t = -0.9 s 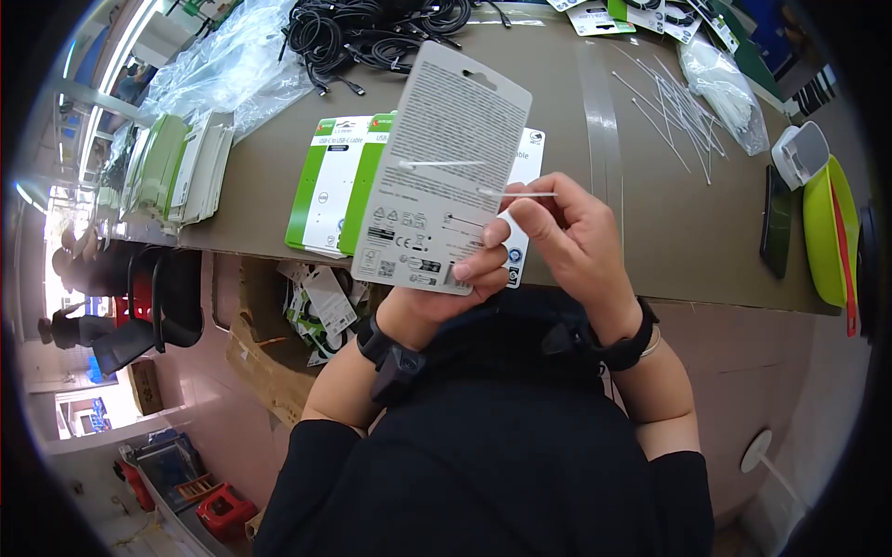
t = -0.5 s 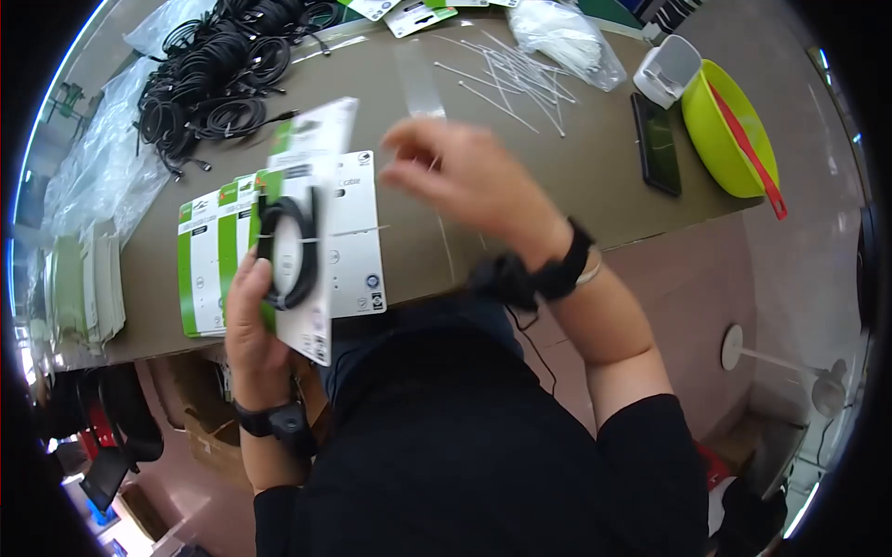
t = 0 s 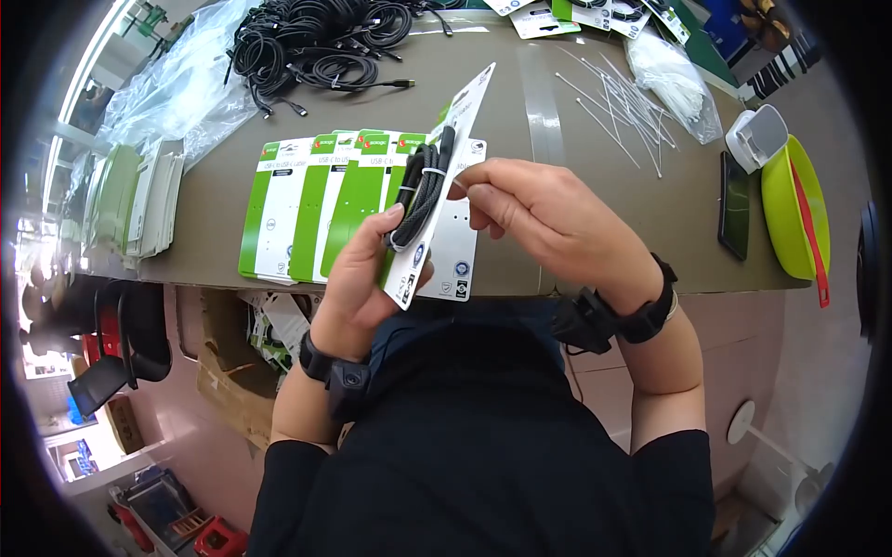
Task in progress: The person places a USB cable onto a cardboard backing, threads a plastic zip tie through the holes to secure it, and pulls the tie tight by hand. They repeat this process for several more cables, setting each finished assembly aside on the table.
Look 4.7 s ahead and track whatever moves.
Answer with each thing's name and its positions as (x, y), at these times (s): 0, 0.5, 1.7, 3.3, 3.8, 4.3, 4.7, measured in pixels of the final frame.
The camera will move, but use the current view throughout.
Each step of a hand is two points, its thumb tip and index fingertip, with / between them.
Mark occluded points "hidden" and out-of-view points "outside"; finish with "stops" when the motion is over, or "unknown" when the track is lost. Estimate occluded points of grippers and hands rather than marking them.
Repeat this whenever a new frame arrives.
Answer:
cardboard backing card with coiled black USB cable: (436, 184) (446, 204) (352, 156) (345, 163) (350, 162) (356, 159) (389, 138)
white plastic zip tie: hidden hidden (484, 187) (449, 203) (444, 203) (439, 204) (423, 213)
left hand: (396, 205)/(423, 206) (410, 225)/(436, 238) (331, 204)/(375, 192) (334, 198)/(385, 188) (335, 199)/(387, 190) (339, 200)/(389, 190) (365, 187)/(374, 157)
right hand: (478, 191)/(464, 191) (474, 221)/(472, 217) (497, 185)/(491, 172) (477, 200)/(471, 188) unknown

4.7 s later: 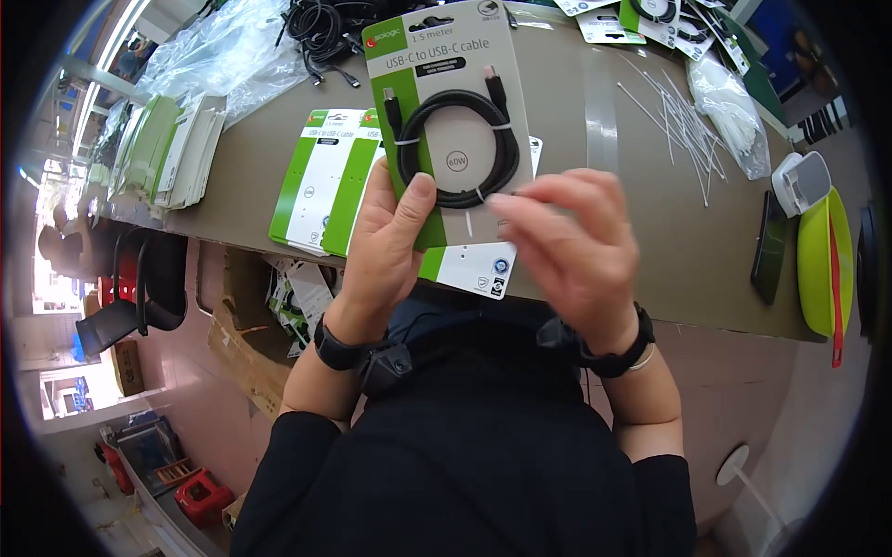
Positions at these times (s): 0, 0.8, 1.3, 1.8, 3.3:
cardboard backing card with coiled black USB cable: (450, 123) (467, 121) (542, 209) (593, 290) (410, 143)
left hand: (420, 169)/(431, 140) (448, 225)/(410, 185) (465, 238)/(442, 215) (479, 260)/(467, 245) (410, 182)/(454, 177)
right hand: (531, 213)/(535, 176) (497, 225)/(498, 238) (502, 229)/(490, 231) (593, 249)/(579, 217) (531, 258)/(527, 210)

